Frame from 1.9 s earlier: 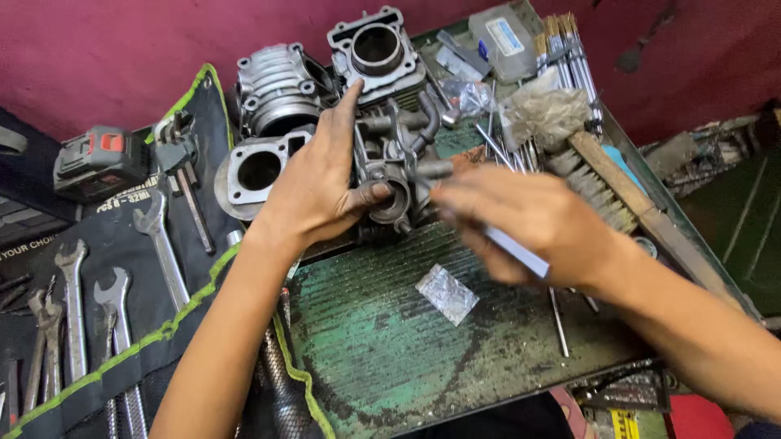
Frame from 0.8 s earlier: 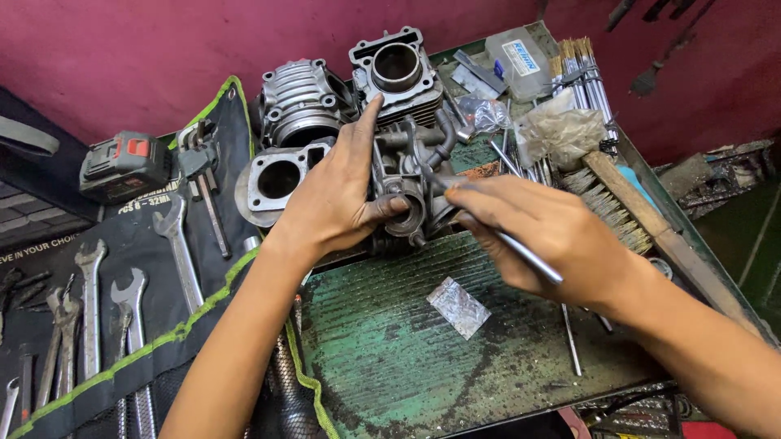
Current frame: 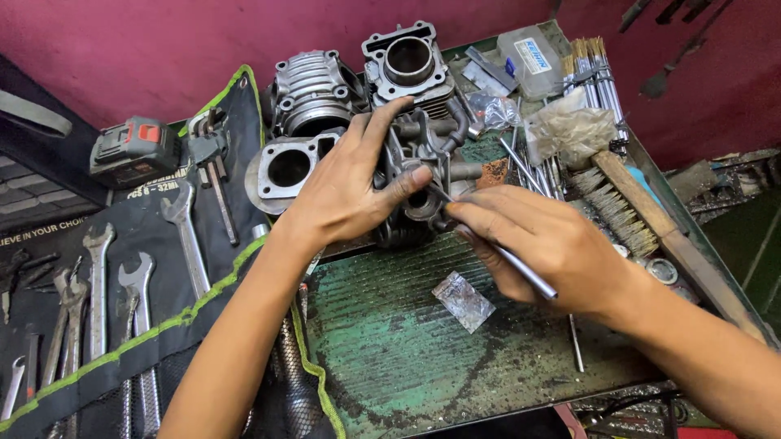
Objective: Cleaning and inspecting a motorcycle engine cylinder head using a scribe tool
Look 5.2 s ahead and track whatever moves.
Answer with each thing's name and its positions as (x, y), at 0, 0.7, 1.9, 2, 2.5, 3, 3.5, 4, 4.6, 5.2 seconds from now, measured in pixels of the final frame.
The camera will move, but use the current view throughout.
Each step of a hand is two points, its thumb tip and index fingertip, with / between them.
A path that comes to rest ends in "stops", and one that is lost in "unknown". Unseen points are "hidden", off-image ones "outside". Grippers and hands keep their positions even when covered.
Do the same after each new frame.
grey finned cylinder head with round ports: (417, 178) (416, 180) (415, 179) (416, 177) (416, 176) (416, 179) (421, 178) (424, 178) (423, 178) (434, 169)
metal scribe tool: (498, 246) (495, 262) (500, 245) (494, 250) (487, 254) (500, 241) (540, 200) (530, 241) (527, 241) (566, 184)
left hand: (429, 171)/(409, 97) (429, 177)/(413, 106) (431, 182)/(416, 103) (429, 180)/(414, 101) (432, 181)/(412, 99) (432, 188)/(416, 99) (430, 183)/(408, 91) (429, 177)/(403, 85) (428, 176)/(402, 84) (447, 140)/(413, 83)
right hand: (479, 234)/(454, 210) (475, 253)/(445, 223) (476, 236)/(444, 212) (484, 238)/(456, 220) (460, 249)/(446, 235) (459, 248)/(441, 235) (503, 196)/(486, 172) (499, 222)/(480, 191) (498, 226)/(478, 197) (528, 173)/(522, 164)

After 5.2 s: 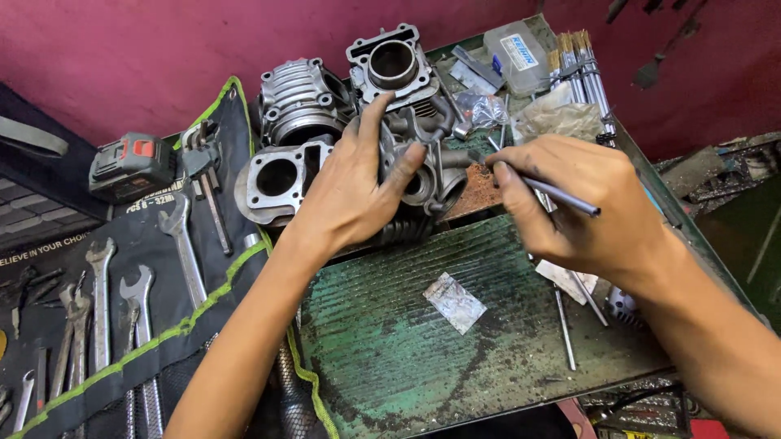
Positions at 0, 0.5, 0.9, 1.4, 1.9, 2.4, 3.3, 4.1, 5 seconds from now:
grey finned cylinder head with round ports: (412, 174) (421, 179) (432, 157) (430, 167) (432, 162) (423, 153) (421, 148) stops
metal scribe tool: (537, 185) (584, 164) (594, 149) (544, 170) (552, 165) (523, 155) (542, 143) (569, 113) (476, 222)
left hand: (419, 147)/(389, 89) (444, 234)/(391, 119) (453, 161)/(398, 92) (434, 177)/(399, 81) (452, 211)/(418, 124) (431, 181)/(396, 95) (425, 171)/(385, 88) (420, 164)/(380, 86) (415, 162)/(380, 89)
right hand: (499, 176)/(494, 167) (549, 140)/(537, 132) (557, 124)/(547, 115) (503, 165)/(489, 155) (514, 154)/(502, 141) (483, 164)/(474, 136) (504, 141)/(507, 164) (527, 109)/(514, 104) (454, 218)/(435, 194)

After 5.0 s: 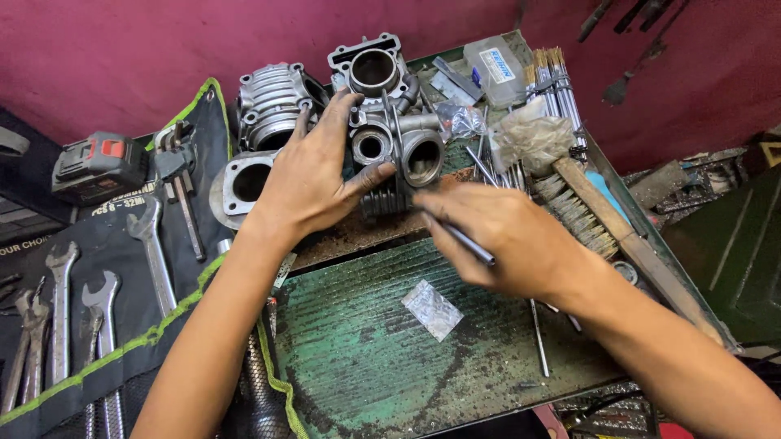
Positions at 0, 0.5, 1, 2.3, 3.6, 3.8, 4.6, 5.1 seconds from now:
metal scribe tool: (451, 229) (436, 249) (432, 259) (442, 239) (442, 265) (456, 246) (432, 257) (418, 269)
right hand: (430, 225)/(412, 201) (422, 246)/(407, 219) (424, 258)/(409, 223) (424, 236)/(408, 205) (448, 273)/(440, 257) (465, 245)/(439, 219) (430, 261)/(388, 225) (418, 270)/(382, 242)

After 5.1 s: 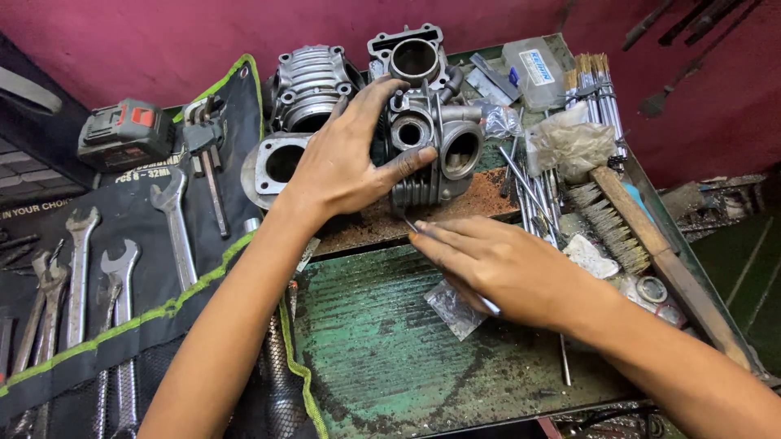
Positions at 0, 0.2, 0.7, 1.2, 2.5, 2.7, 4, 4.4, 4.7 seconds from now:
metal scribe tool: (451, 266) (446, 270) (454, 267) (460, 271) (453, 261) (450, 261) (448, 269) (449, 266) (468, 266)
right hand: (451, 267)/(417, 235) (452, 263)/(412, 238) (446, 263)/(421, 227) (445, 273)/(431, 231) (448, 267)/(423, 231) (446, 267)/(423, 232) (445, 271)/(415, 236) (442, 274)/(417, 237) (451, 267)/(433, 238)

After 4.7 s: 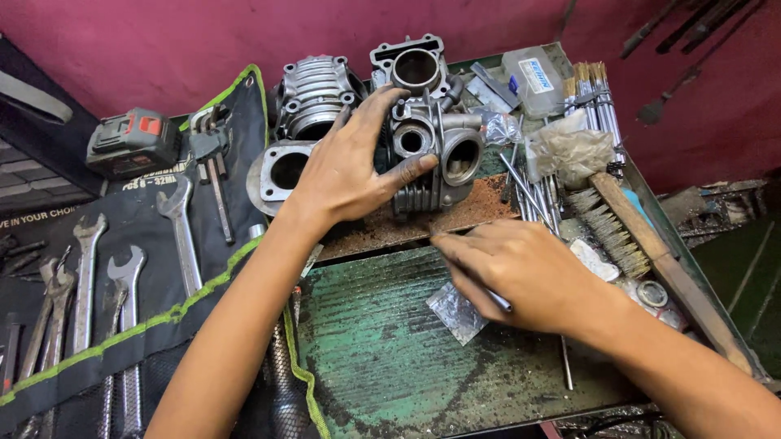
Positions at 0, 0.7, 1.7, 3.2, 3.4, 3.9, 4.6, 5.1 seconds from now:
metal scribe tool: (470, 271) (476, 264) (528, 206) (472, 256) (474, 254) (468, 261) (485, 241) (474, 250)
right hand: (453, 271)/(436, 243) (459, 274)/(445, 240) (510, 207)/(496, 179) (458, 251)/(440, 223) (462, 249)/(441, 217) (446, 264)/(424, 237) (450, 241)/(442, 230) (454, 245)/(431, 215)

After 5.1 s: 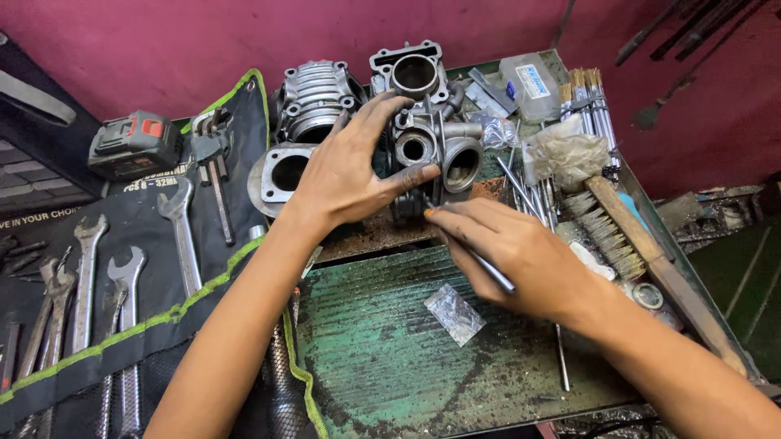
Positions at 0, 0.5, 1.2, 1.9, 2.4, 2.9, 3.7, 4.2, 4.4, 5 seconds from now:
metal scribe tool: (470, 250) (457, 243) (479, 218) (465, 238) (466, 231) (463, 230) (439, 247) (452, 227) (466, 207) (473, 227)
right hand: (450, 245)/(427, 215) (434, 239)/(434, 217) (448, 225)/(442, 212) (448, 237)/(431, 213) (444, 232)/(427, 209) (450, 236)/(423, 212) (441, 237)/(416, 212) (431, 233)/(417, 215) (436, 225)/(430, 222) (450, 226)/(428, 203)

